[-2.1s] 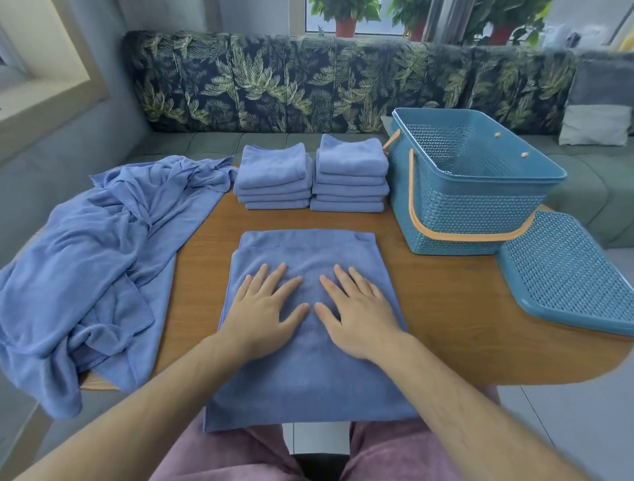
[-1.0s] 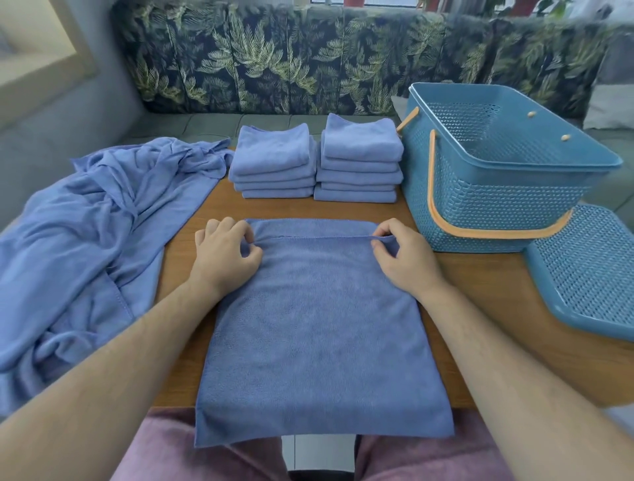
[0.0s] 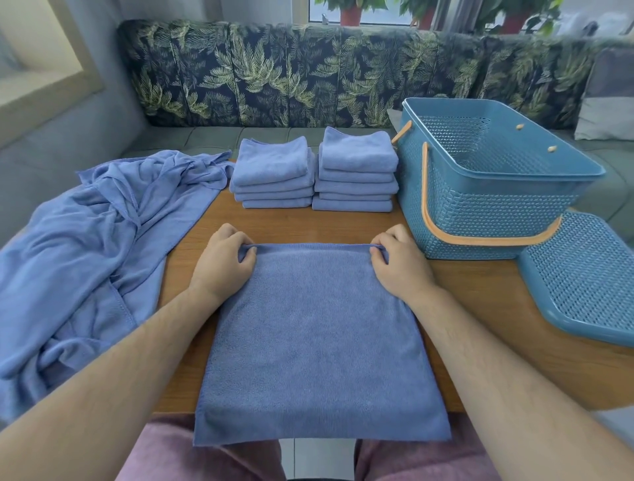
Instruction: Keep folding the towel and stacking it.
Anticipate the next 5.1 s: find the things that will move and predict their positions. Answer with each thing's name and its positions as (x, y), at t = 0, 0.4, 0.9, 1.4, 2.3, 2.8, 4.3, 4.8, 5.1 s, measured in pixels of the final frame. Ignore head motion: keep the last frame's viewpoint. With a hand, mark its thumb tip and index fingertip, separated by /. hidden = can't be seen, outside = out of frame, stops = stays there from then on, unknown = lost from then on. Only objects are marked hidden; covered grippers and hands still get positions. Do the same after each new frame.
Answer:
blue towel: (319, 337) (318, 334) (313, 300) (300, 132) (299, 159) (305, 275) (309, 274) (309, 275) (297, 272)
left hand: (252, 248)/(250, 249) (248, 244)/(249, 243) (222, 176)/(203, 177) outside (143, 38)/(150, 45) (189, 250)/(192, 256) (304, 265)/(298, 241) (268, 261)/(260, 238) (269, 261)/(265, 237)
right hand: (374, 247)/(374, 250) (382, 245)/(380, 247) (403, 178)/(421, 182) (470, 40)/(483, 15) (452, 51)/(439, 57) (430, 275)/(426, 277) (318, 260)/(321, 239) (351, 258)/(360, 237) (304, 290)/(309, 278)

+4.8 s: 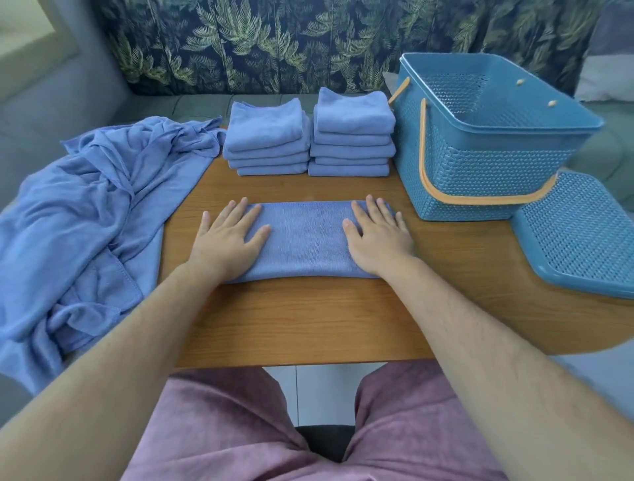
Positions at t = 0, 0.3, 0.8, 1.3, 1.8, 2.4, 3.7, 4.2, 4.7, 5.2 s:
blue towel: (307, 240) (296, 236) (317, 245) (323, 257) (325, 249) (325, 259) (332, 233) (330, 235) (331, 232) (265, 89)
left hand: (266, 227)/(257, 204) (267, 226)/(262, 203) (282, 280)/(273, 275) (269, 339)/(278, 320) (268, 304)/(273, 302) (282, 315)/(287, 305) (306, 199)/(304, 201) (323, 236)/(310, 212) (318, 231)/(306, 210) (249, 89)/(241, 70)
right hand: (349, 221)/(357, 202) (303, 252)/(308, 241) (346, 268)/(339, 265) (391, 333)/(367, 317) (383, 304)/(373, 293) (371, 327)/(372, 314) (366, 199)/(363, 189) (346, 236)/(351, 217) (351, 238)/(354, 213) (287, 86)/(293, 67)

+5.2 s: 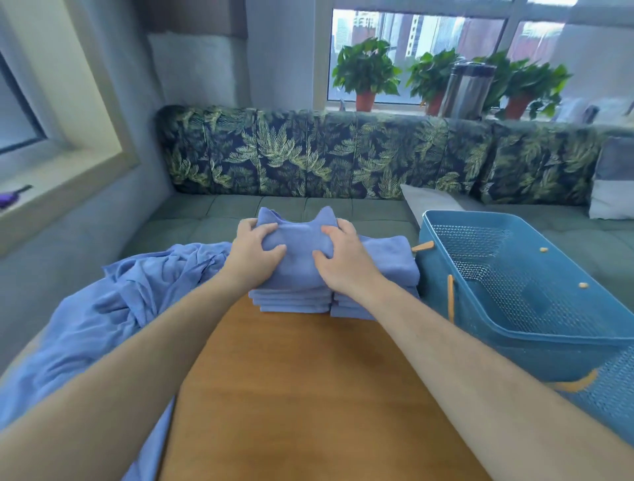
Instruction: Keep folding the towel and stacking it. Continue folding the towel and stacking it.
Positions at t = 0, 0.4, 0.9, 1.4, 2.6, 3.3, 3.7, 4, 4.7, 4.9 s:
blue towel: (296, 248) (294, 264) stops
blue towel with lettering: hidden hidden hidden (151, 291) (170, 355) (305, 444) outside outside (342, 397) (340, 374)
left hand: (281, 247)/(275, 226) (285, 236)/(279, 230) (287, 258)/(287, 245) (150, 297)/(154, 313) (173, 351)/(177, 356) (285, 425)/(278, 427) (327, 453)/(299, 469) (287, 436)/(271, 433) (218, 295)/(215, 300) (195, 246)/(194, 237)
right hand: (317, 251)/(324, 229) (310, 242)/(311, 218) (295, 260)/(302, 246) (165, 296)/(174, 296) (203, 340)/(214, 351) (393, 393)/(383, 414) (411, 444)/(417, 462) (439, 414)/(430, 438) (494, 305)/(464, 316) (510, 258)/(500, 249)

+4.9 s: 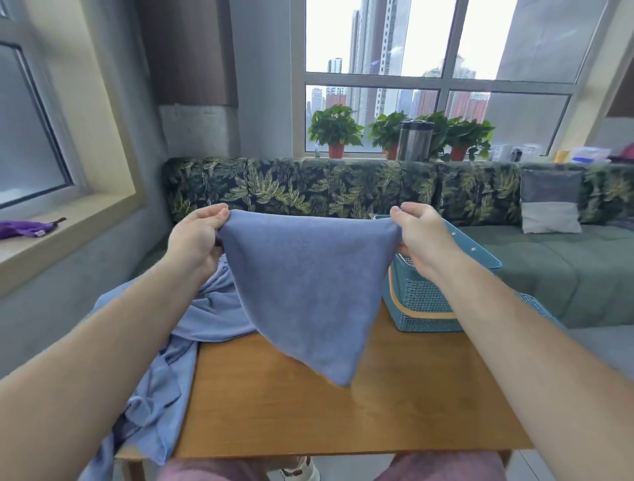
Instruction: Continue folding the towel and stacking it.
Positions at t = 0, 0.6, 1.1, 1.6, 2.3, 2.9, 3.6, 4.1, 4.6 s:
blue towel with lettering: (312, 283) (314, 265) (309, 269) (319, 325) (319, 357) (327, 393) (327, 416) stops
left hand: (229, 211)/(229, 207) (227, 188)/(223, 165) (243, 191)/(243, 193) (252, 340)/(253, 340) (270, 366)/(269, 370) (322, 413)/(311, 384) (297, 366)/(292, 360) (274, 370)/(270, 366) (270, 354)/(265, 354)
right hand: (393, 208)/(393, 208) (399, 192)/(399, 166) (389, 201)/(382, 201) (399, 338)/(389, 333) (378, 373)/(386, 385) (351, 410)/(360, 385) (363, 367)/(358, 359) (382, 374)/(383, 371) (381, 357)/(385, 360)

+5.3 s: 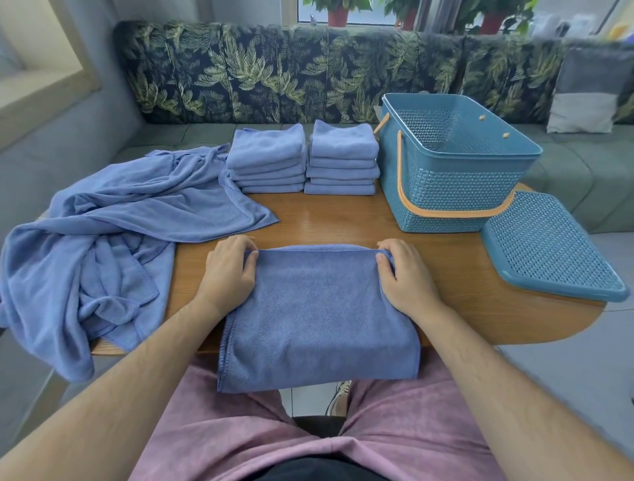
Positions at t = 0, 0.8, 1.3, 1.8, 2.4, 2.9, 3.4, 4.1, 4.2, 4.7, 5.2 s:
blue towel with lettering: (319, 315) (317, 310) (312, 220) (321, 209) (311, 146) (316, 255) (315, 272) (312, 260) (312, 260) (306, 263) (312, 254)
left hand: (253, 254)/(254, 252) (241, 243)/(243, 241) (216, 134)/(215, 130) (185, 79)/(184, 73) (208, 71)/(209, 77) (235, 281)/(233, 285) (243, 237)/(238, 243) (290, 237)/(291, 228) (313, 251)/(318, 237) (269, 254)/(264, 233) (270, 262)/(261, 248)
right hand: (382, 256)/(379, 256) (381, 245)/(386, 244) (398, 153)/(417, 151) (447, 107)/(457, 95) (409, 98)/(415, 106) (396, 296)/(394, 294) (390, 248)/(394, 253) (341, 233)/(339, 215) (318, 244)/(314, 224) (348, 256)/(358, 236) (320, 265)/(320, 259)

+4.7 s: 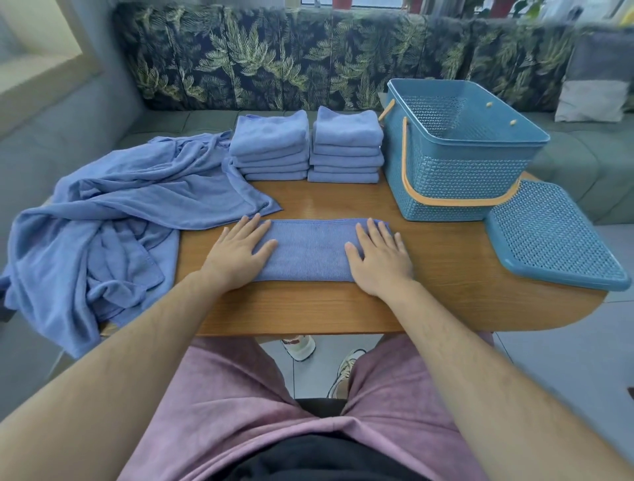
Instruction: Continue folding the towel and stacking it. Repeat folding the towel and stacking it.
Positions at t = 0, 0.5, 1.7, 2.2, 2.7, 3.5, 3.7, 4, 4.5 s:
blue towel with lettering: (309, 250) (315, 242) (323, 277) (325, 255) (330, 248) (326, 248) (329, 243) (313, 190) (273, 113)
left hand: (273, 241)/(268, 220) (273, 249)/(264, 235) (292, 310)/(294, 300) (301, 235)/(307, 225) (322, 241)/(324, 225) (325, 252)/(311, 232) (322, 246)/(310, 222) (305, 189)/(294, 166) (266, 111)/(258, 96)
right hand: (351, 244)/(361, 224) (323, 253)/(323, 247) (362, 313)/(357, 295) (362, 239)/(350, 234) (343, 237)/(341, 214) (338, 254)/(344, 234) (342, 251)/(347, 225) (327, 199)/(334, 168) (285, 109)/(290, 100)

